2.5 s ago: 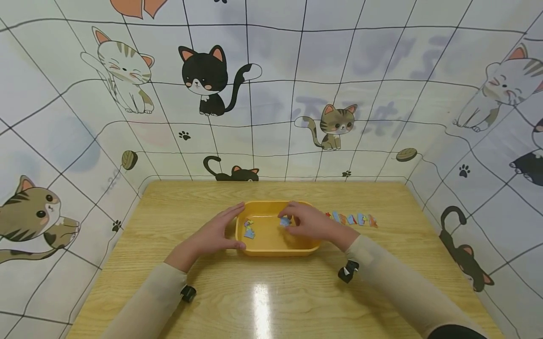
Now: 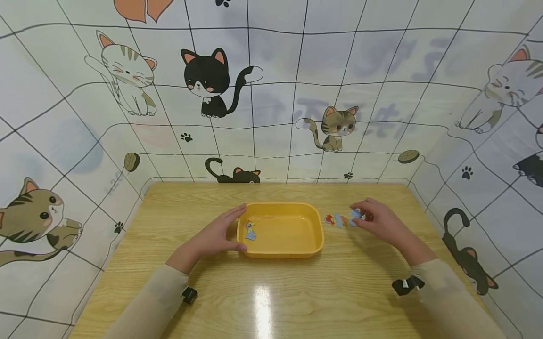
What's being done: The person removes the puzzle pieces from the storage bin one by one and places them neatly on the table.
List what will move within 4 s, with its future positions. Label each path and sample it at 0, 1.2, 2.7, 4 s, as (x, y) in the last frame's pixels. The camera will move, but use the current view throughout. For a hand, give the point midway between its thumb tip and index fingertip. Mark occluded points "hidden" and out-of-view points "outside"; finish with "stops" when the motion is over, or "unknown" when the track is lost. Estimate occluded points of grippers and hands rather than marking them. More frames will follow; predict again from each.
small blue puzzle piece: (356, 215) (382, 219) stops
right hand: (355, 215) (382, 219) (385, 224) (386, 223)

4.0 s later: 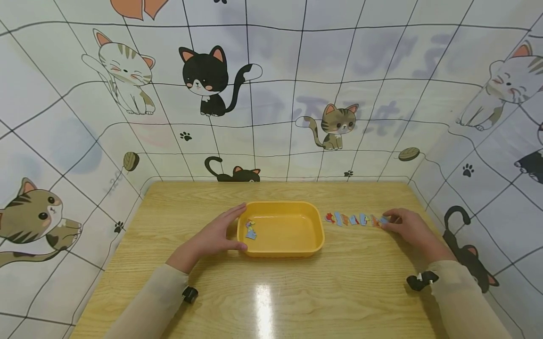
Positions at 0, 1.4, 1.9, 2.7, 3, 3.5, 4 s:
right hand: (387, 221) (321, 213) (286, 220) (260, 226) (254, 228) stops

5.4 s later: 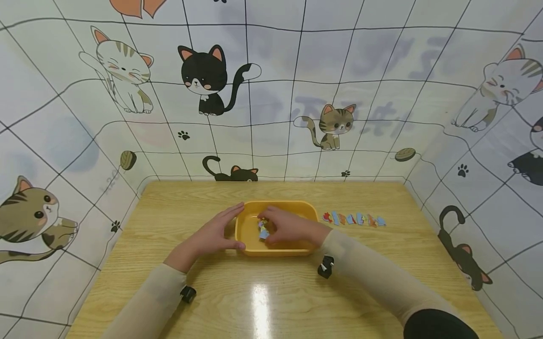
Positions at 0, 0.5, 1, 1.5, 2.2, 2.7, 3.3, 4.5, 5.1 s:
long blue and yellow puzzle piece: (263, 230) (275, 223) (289, 218) (305, 216) (334, 216) (346, 216) (361, 215) (383, 217) (390, 218)
right hand: (264, 231) (276, 222) (291, 217) (306, 215) (336, 214) (347, 216) (361, 215) (384, 217) (391, 217)

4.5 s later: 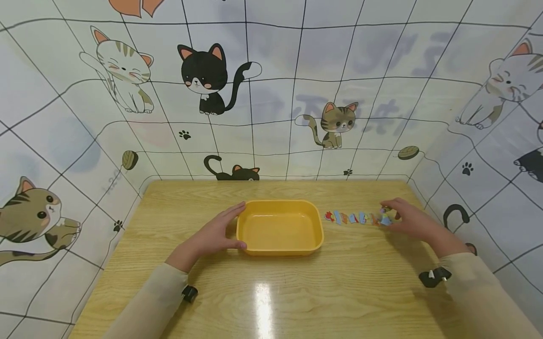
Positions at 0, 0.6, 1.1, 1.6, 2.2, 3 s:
right hand: (387, 216) (394, 217) (398, 219) stops

